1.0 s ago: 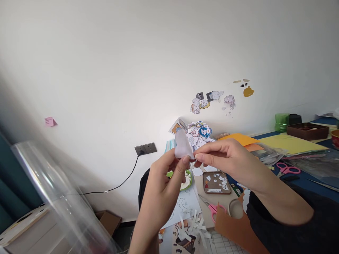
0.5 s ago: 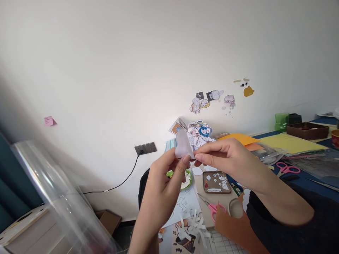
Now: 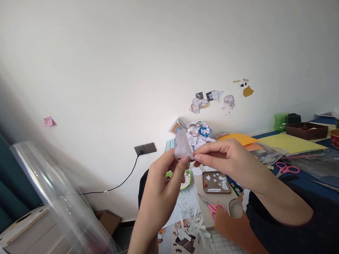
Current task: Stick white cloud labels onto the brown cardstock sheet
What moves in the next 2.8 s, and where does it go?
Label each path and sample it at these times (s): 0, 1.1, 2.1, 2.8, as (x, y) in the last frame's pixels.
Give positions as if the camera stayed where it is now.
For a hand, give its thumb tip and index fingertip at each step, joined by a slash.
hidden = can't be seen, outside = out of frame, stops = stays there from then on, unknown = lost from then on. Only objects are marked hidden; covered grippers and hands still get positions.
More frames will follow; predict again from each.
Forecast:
white cloud-shaped paper label: (183, 145) (164, 139) (184, 147) (203, 127)
left hand: (188, 159)/(191, 171) (164, 150)/(164, 159) (181, 154)/(180, 150) (158, 147)/(158, 148)
right hand: (194, 157)/(186, 158) (202, 154)/(198, 159) (195, 147)/(199, 154) (214, 129)/(216, 138)

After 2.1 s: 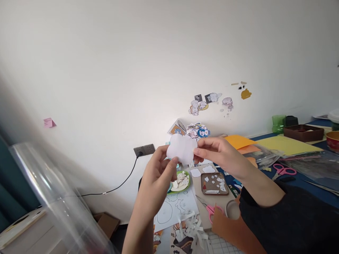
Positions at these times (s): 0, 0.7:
white cloud-shaped paper label: (182, 149) (201, 130)
left hand: (179, 156)/(178, 152) (157, 149)/(157, 149)
right hand: (193, 149)/(196, 156) (211, 132)/(213, 141)

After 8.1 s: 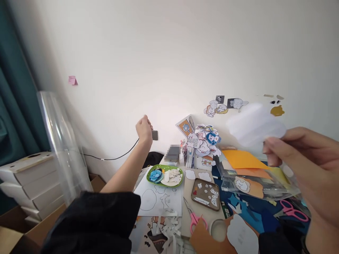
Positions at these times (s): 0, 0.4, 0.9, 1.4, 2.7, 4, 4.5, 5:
white cloud-shaped paper label: (255, 128) (218, 141) (205, 141) (198, 143) (200, 141) (197, 142) stops
left hand: (147, 116)/(152, 120) (170, 136)/(173, 137) (188, 149)/(188, 145) (200, 156)/(197, 164) (196, 157)/(193, 165) (194, 155)/(191, 166) (193, 156)/(191, 165) (186, 152)/(184, 160)
right hand: (263, 144)/(273, 152) (232, 148)/(239, 163) (216, 149)/(220, 160) (210, 152)/(214, 164) (212, 148)/(213, 160) (201, 157)/(195, 163) (202, 157)/(192, 158) (219, 152)/(212, 151)

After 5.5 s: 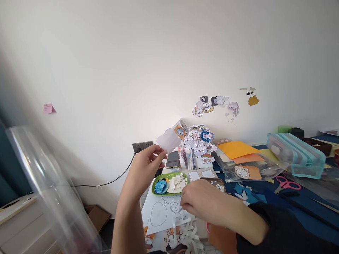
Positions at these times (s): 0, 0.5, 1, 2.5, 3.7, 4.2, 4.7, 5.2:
white cloud-shaped paper label: (169, 140) (172, 144) (208, 142) (168, 186) (171, 184) (191, 187) (231, 177) (214, 159)
left hand: (167, 152)/(166, 156) (169, 156)/(169, 161) (188, 155)/(192, 154) (158, 146)/(171, 143) (152, 143)/(178, 131) (181, 145)/(196, 138) (188, 150)/(212, 149) (213, 162)/(204, 172)
right hand: (190, 195)/(190, 207) (184, 184)/(178, 183) (213, 140)/(211, 143) (187, 196)/(176, 197) (183, 215)/(170, 165) (195, 167)/(193, 170) (240, 168)/(238, 168) (240, 136)/(229, 119)

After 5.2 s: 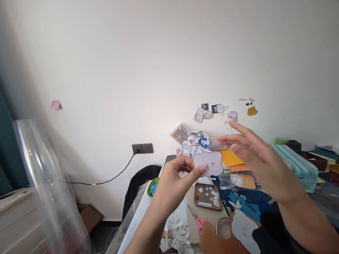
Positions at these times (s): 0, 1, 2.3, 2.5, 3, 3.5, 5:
white cloud-shaped paper label: (208, 164) (208, 179) (224, 174) (224, 173) (218, 166) (208, 177) (220, 166)
left hand: (207, 166)/(199, 175) (224, 175)/(200, 167) (217, 176)/(219, 181) (212, 167)/(211, 173) (219, 169)/(209, 163) (211, 164)/(180, 149) (208, 164)/(204, 175)
right hand: (232, 144)/(225, 127) (226, 150)/(188, 147) (242, 137)/(206, 131) (246, 134)/(212, 130) (242, 141)/(205, 131) (224, 148)/(189, 147) (245, 137)/(210, 131)

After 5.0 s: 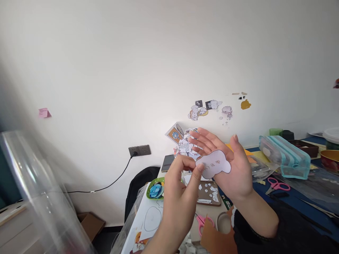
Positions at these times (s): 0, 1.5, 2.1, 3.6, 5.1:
white cloud-shaped paper label: (213, 164) (212, 173) (210, 183) (209, 170) (207, 177)
left hand: (201, 163)/(197, 174) (230, 178)/(212, 162) (210, 167)/(205, 167) (202, 166)/(197, 179) (220, 170)/(207, 170)
right hand: (236, 132)/(201, 129) (250, 139)/(199, 131) (239, 141)/(190, 140) (234, 150)/(194, 135) (214, 147)/(180, 147)

